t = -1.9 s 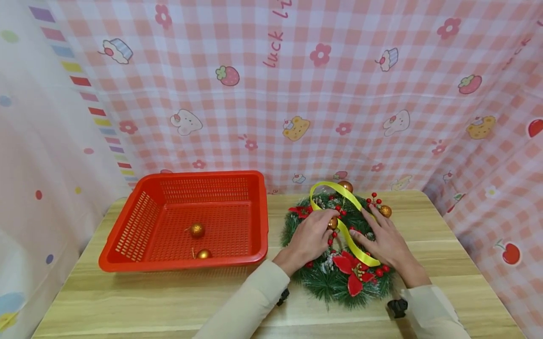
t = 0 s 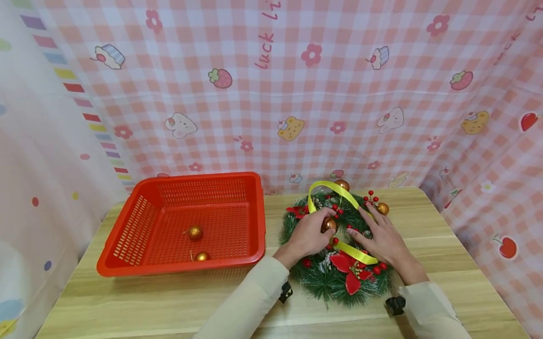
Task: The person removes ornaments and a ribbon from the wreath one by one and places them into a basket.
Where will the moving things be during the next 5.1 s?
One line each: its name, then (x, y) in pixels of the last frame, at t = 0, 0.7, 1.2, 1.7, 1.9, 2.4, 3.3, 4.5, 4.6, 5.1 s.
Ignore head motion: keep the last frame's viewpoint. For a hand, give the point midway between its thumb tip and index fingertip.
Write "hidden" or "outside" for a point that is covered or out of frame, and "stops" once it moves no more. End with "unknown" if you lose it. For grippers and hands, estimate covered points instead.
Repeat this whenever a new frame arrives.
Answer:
shiny copper ball ornament: (329, 226) (333, 229) (330, 226) (331, 225) (326, 220) (319, 213) (278, 210) (217, 220) (218, 221) (229, 247)
left hand: (333, 220) (335, 220) (331, 218) (331, 218) (327, 215) (317, 207) (278, 204) (217, 214) (217, 214) (227, 213)

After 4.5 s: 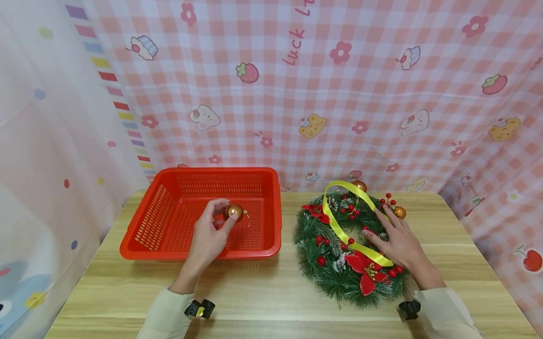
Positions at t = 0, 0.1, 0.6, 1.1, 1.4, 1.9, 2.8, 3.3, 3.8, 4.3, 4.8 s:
shiny copper ball ornament: (235, 213) (235, 213) (245, 240) hidden hidden hidden hidden hidden hidden hidden hidden
shiny copper ball ornament: (359, 187) (359, 187) (359, 187) (359, 187) (359, 187) (359, 187) (346, 188) (324, 190) (325, 191) (321, 192) (311, 196)
gold glitter ball ornament: (400, 213) (400, 213) (400, 213) (400, 213) (400, 213) (388, 205) (386, 204) (358, 193) (358, 193) (356, 193) (344, 190)
left hand: (235, 207) (234, 207) (245, 206) (280, 216) stops

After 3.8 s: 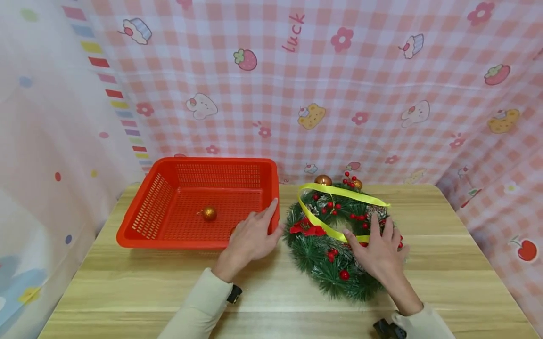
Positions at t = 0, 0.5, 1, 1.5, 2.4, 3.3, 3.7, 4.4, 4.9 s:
shiny copper ball ornament: (323, 183) (320, 184) (309, 188) (306, 193) (307, 192) (302, 215) (301, 216) (301, 216) (305, 231)
gold glitter ball ornament: (356, 185) (354, 184) (342, 182) (338, 181) (338, 181) (303, 191) (302, 191) (301, 191) (290, 202)

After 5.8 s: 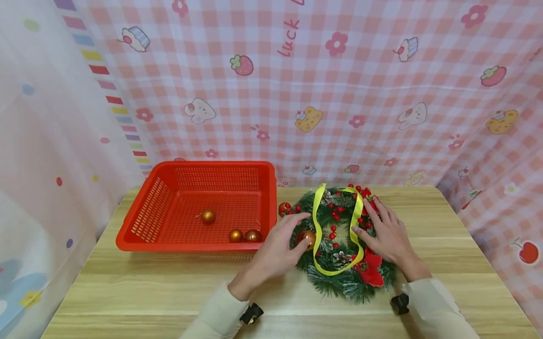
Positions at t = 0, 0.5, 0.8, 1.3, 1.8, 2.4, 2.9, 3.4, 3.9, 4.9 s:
shiny copper ball ornament: (307, 240) (309, 240) (310, 241) (319, 230) (315, 229) (312, 228) (327, 222) (330, 217) (331, 218) (315, 207)
left hand: (308, 224) (310, 229) (313, 232) (321, 218) (316, 208) (317, 222) (329, 215) (331, 210) (332, 211) (317, 200)

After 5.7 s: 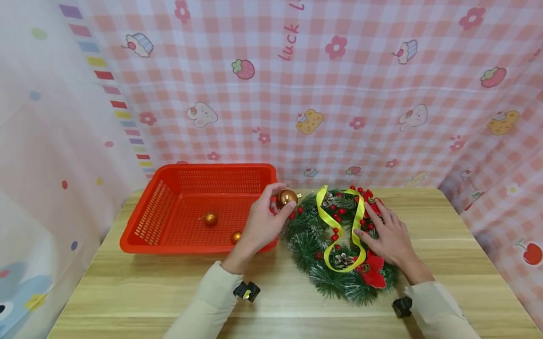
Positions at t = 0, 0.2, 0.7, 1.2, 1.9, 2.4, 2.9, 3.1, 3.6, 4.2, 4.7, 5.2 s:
shiny copper ball ornament: (287, 199) (274, 198) (246, 202) (237, 205) (247, 224) stops
left hand: (290, 194) (278, 193) (250, 197) (242, 199) (263, 202) (282, 209) stops

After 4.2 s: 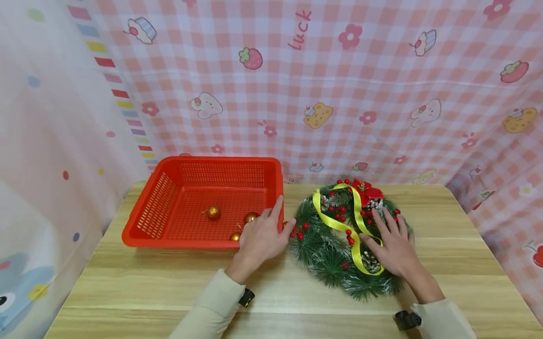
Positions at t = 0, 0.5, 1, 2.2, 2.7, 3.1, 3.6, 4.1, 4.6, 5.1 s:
gold glitter ball ornament: hidden hidden hidden (312, 271) (312, 270) (312, 270) (313, 273) (318, 283) (323, 286) (322, 280)
left hand: (286, 206) (287, 206) (286, 206) (286, 206) (310, 231) (318, 263) (314, 269) (319, 275) (322, 277) (320, 272)
right hand: (362, 219) (373, 224) (363, 224) (368, 217) stops

